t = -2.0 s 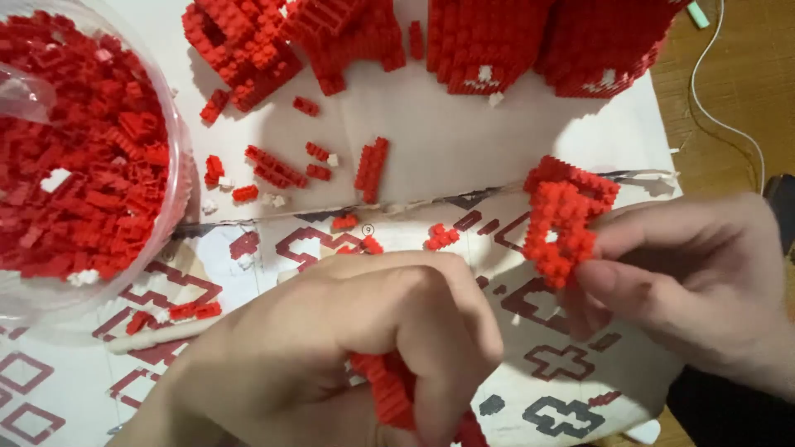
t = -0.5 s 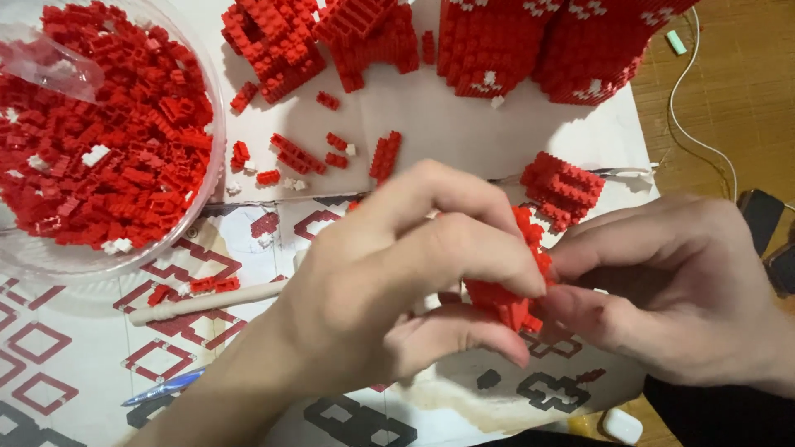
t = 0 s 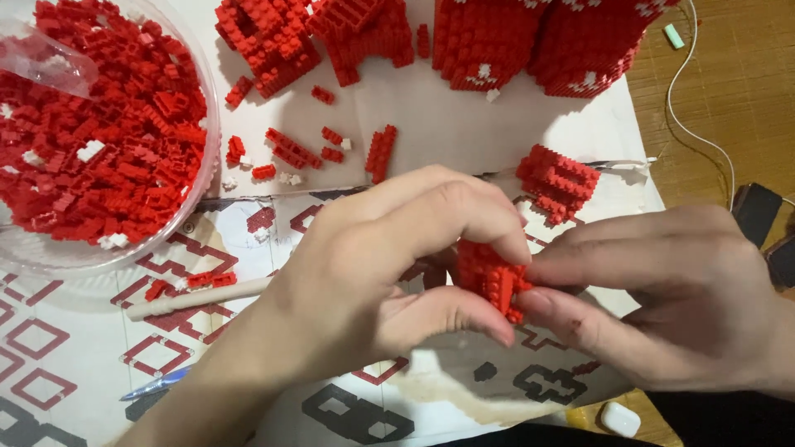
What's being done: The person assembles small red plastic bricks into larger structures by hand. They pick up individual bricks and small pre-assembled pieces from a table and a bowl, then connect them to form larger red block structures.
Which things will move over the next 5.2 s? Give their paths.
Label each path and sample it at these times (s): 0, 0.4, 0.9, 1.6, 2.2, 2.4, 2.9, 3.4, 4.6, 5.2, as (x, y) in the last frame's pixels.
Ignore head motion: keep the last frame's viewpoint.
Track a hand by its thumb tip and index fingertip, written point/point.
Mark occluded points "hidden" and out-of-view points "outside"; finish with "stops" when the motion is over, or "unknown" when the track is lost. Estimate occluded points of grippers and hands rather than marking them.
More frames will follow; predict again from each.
flat red brick frame piece: (518, 288) (507, 281) (508, 279) (496, 277) (501, 269) (499, 263) (404, 207) (479, 224) hidden hidden
thick hollow red brick block: (486, 273) (476, 262) (468, 256) (484, 232) (493, 225) (472, 257) (360, 174) (447, 210) (469, 280) (467, 306)
stepped red brick piece: (556, 183) (556, 183) (556, 183) (556, 183) (556, 183) (556, 183) (556, 183) (573, 204) (575, 245) (664, 269)
left hand: (519, 336)/(514, 257) (514, 326)/(508, 239) (513, 310)/(496, 262) (503, 251)/(500, 251) (508, 254)/(494, 237) (494, 256)/(494, 252) (358, 169)/(386, 155) (448, 229)/(477, 146) (488, 371)/(491, 197) (429, 406)/(522, 198)
right hand: (528, 304)/(521, 283) (531, 291)/(514, 272) (491, 333)/(508, 281) (517, 271)/(503, 250) (518, 261)/(506, 243) (629, 137)/(518, 192) (762, 82)/(642, 139) (557, 244)/(570, 173) (614, 239)/(563, 170) (660, 238)/(576, 192)

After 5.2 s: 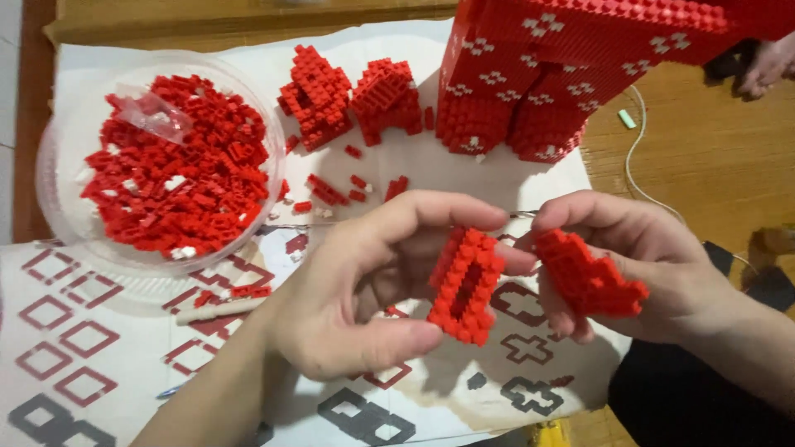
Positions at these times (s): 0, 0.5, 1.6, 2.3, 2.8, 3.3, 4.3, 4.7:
thick hollow red brick block: (466, 284) (448, 322) (464, 329) (466, 342) (507, 299) (509, 270) (471, 252) (431, 294)
stepped red brick piece: (589, 276) (572, 292) (551, 326) (550, 335) (543, 301) (534, 274) (550, 292) (559, 275)
left hand: (444, 337)/(497, 224) (420, 346)/(500, 277) (469, 376)/(482, 316) (465, 356)/(490, 328) (516, 328)/(521, 267) (479, 279)/(502, 250) (459, 277)/(478, 220) (458, 316)/(439, 272)
right hand: (589, 259)/(537, 230) (579, 268)/(539, 236) (591, 355)/(574, 295) (595, 366)/(577, 328) (550, 300)/(552, 267) (509, 273)/(537, 238) (590, 298)/(586, 248) (576, 309)/(555, 205)

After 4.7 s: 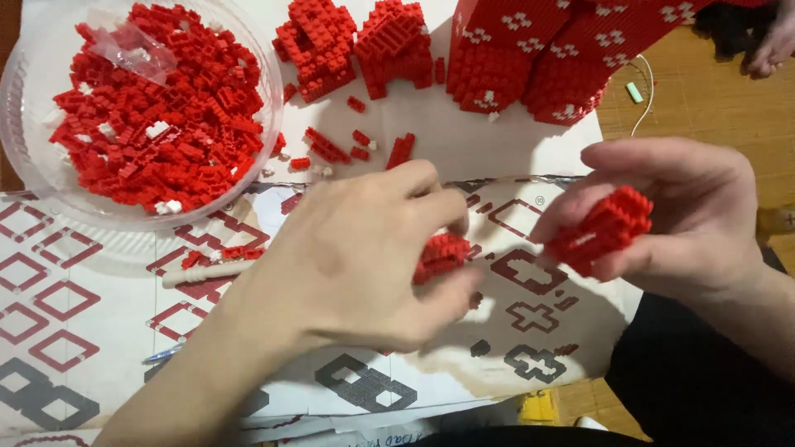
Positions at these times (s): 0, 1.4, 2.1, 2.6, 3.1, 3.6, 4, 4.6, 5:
thick hollow red brick block: (441, 257) (528, 298) (518, 295) (518, 290) (519, 294) (525, 297) (524, 299) (520, 295) (517, 286)
stepped red brick piece: (600, 230) (594, 296) (598, 286) (597, 291) (595, 294) (595, 297) (597, 299) (604, 301) (607, 293)
left hand: (472, 279)/(449, 235) (543, 282)/(527, 264) (559, 313)/(521, 263) (570, 318)/(521, 264) (556, 304)/(522, 262) (539, 279)/(525, 262) (542, 283)/(525, 264) (570, 327)/(526, 266) (554, 298)/(528, 265)
right hand: (602, 273)/(587, 158) (601, 310)/(617, 292) (553, 300)/(588, 283) (545, 310)/(593, 291) (562, 318)/(585, 283) (567, 314)/(581, 286) (576, 318)/(586, 286) (532, 327)/(578, 286) (550, 348)/(583, 268)

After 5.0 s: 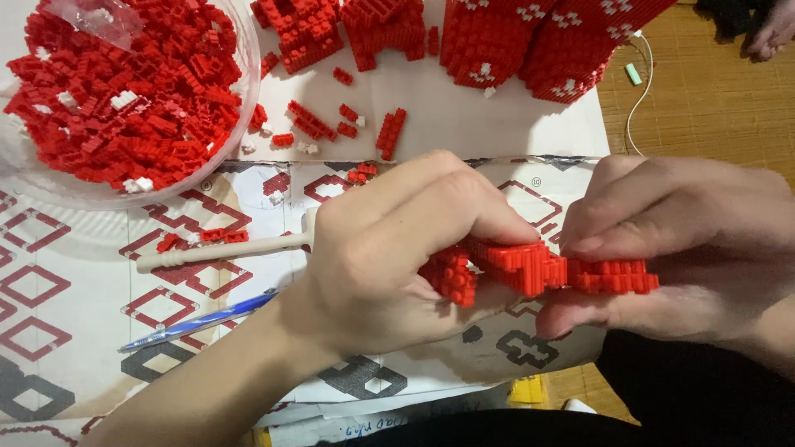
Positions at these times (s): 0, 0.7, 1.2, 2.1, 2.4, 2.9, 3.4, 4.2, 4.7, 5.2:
flat red brick frame piece: (451, 277) (438, 278) (419, 227) (463, 271) (435, 260) (424, 199) (383, 208) (470, 212) (463, 210) (461, 226)
thick hollow red brick block: (519, 266) (550, 230) (542, 213) (461, 149) (473, 163) (495, 188) (518, 215) (562, 181) (559, 180) (567, 210)
stepped red brick piece: (609, 276) (624, 250) (620, 220) (577, 244) (520, 204) (489, 204) (597, 240) (668, 223) (669, 218) (641, 260)
left hand: (557, 280)/(528, 245) (529, 221)/(564, 167) (526, 263)/(491, 177) (516, 271)/(508, 237) (485, 364)/(457, 265) (429, 250)/(403, 205) (455, 215)/(407, 211) (464, 176)/(471, 198) (421, 181)/(463, 210) (427, 170)/(424, 180)
right hand: (547, 333)/(585, 250) (556, 309)/(585, 231) (558, 257)/(586, 203) (521, 260)/(576, 236) (494, 206)/(523, 206) (440, 229)/(479, 197) (536, 242)/(596, 268) (555, 207)/(629, 209) (544, 198)/(581, 153) (586, 266)/(589, 212)

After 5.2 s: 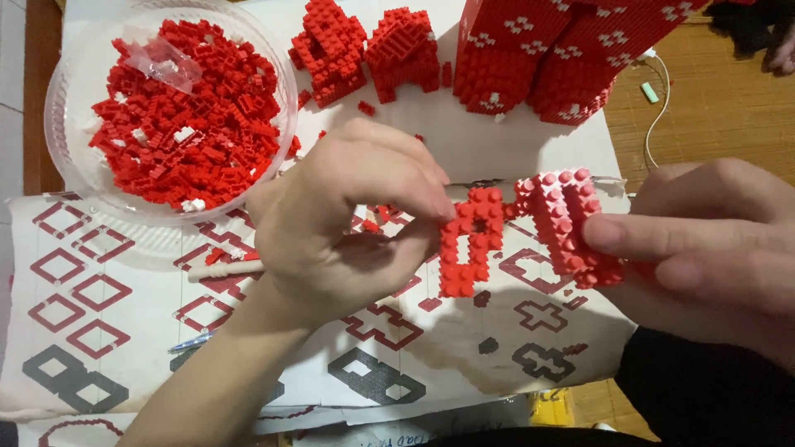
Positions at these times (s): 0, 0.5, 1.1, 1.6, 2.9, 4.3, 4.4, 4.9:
flat red brick frame piece: (471, 241) (473, 247) (489, 265) (482, 262) (513, 236) (494, 211) (495, 211) (502, 222)
thick hollow red brick block: (569, 227) (576, 245) (593, 270) (583, 265) (451, 234) stops
stepped red brick piece: (646, 273) (647, 285) (648, 301) hidden (625, 218) (541, 210) stops
left hand: (442, 193)/(438, 202) (457, 204)/(464, 235) (455, 232)/(474, 268) (452, 210)/(476, 266) (490, 232)/(520, 217) (514, 216)/(517, 183) (515, 225)/(511, 190) (509, 230)/(498, 180)
right hand: (595, 279)/(593, 229) (613, 294)/(596, 256) (577, 323)/(654, 320) (597, 314)/(618, 315) (667, 200)/(651, 197) (563, 233)/(520, 187) (571, 232)/(528, 181) (561, 232)/(533, 164)

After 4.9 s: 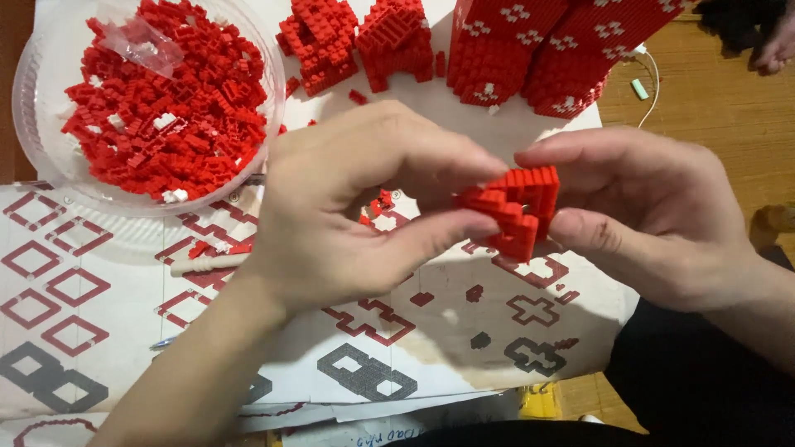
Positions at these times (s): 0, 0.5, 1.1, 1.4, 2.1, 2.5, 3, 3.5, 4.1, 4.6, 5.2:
flat red brick frame piece: (497, 214) (534, 233) (569, 266) (600, 289) (578, 258) (573, 263) (567, 260) (524, 193) (554, 177) (577, 199) (565, 218)
stepped red brick piece: (537, 202) (578, 230) (589, 241) (600, 256) (558, 228) (547, 279) (548, 269) (534, 233) (501, 254) (440, 235) (468, 244)
left hand: (503, 223)/(493, 170) (478, 278)/(512, 259) (523, 281)/(540, 235) (526, 229)/(548, 218) (523, 263)/(542, 248) (537, 259)/(552, 239) (530, 261)/(557, 234) (492, 228)/(520, 192) (460, 238)/(495, 228) (417, 207)/(436, 218) (419, 238)/(451, 252)
right hand: (555, 226)/(527, 156) (562, 253)/(574, 205) (564, 285)/(597, 233) (584, 304)/(615, 265) (567, 254)/(585, 227) (573, 267)/(570, 228) (533, 257)/(579, 232) (547, 284)/(551, 193) (552, 197)/(552, 150) (606, 192)/(599, 177) (628, 186)/(591, 171)

